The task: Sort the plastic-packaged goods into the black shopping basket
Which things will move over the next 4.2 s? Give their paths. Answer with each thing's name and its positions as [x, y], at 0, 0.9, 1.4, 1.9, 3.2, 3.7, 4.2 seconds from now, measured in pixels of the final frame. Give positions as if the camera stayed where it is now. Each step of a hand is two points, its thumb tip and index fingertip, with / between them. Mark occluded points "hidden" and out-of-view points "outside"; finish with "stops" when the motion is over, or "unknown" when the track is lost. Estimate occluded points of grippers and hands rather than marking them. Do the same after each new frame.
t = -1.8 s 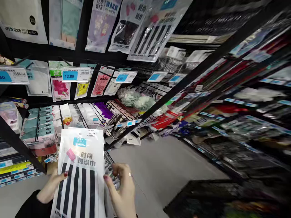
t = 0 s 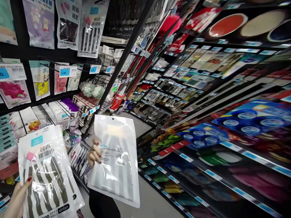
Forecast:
stack of packaged striped bath mitts: [48, 176] [47, 174] [51, 173] [54, 175] [48, 176] stops
black-striped bath mitt packet: [115, 159] [94, 157] [82, 155] hidden hidden hidden hidden
left hand: [36, 177]/[33, 169] [28, 177]/[27, 172] [31, 179]/[28, 175] [34, 180]/[35, 178] [31, 177]/[31, 170] [29, 179]/[27, 175] [31, 180]/[25, 179]

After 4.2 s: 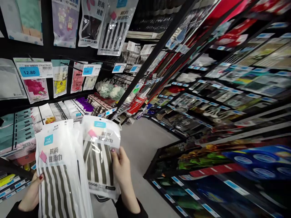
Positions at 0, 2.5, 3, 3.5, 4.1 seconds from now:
stack of packaged striped bath mitts: [61, 173] [59, 168] [63, 169] [75, 163] [88, 166]
white striped bath mitt packet: hidden [126, 170] [118, 146] hidden hidden
left hand: [47, 173]/[41, 170] [45, 165]/[37, 154] [48, 186]/[47, 164] [65, 180]/[65, 162] [80, 188]/[73, 172]
right hand: [114, 149]/[113, 153] [116, 149]/[113, 144] [106, 135]/[105, 132] unknown

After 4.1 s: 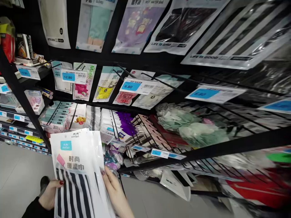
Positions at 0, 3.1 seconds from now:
stack of packaged striped bath mitts: [81, 176] [80, 190]
left hand: [65, 183]/[70, 169] [66, 183]/[63, 172]

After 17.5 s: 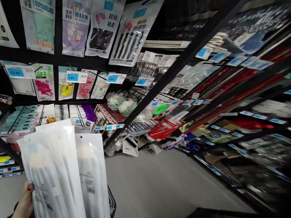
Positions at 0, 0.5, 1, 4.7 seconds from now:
stack of packaged striped bath mitts: [55, 173] [60, 172] [58, 178] hidden
left hand: [32, 184]/[30, 187] [43, 180]/[41, 165] [46, 189]/[49, 173] unknown

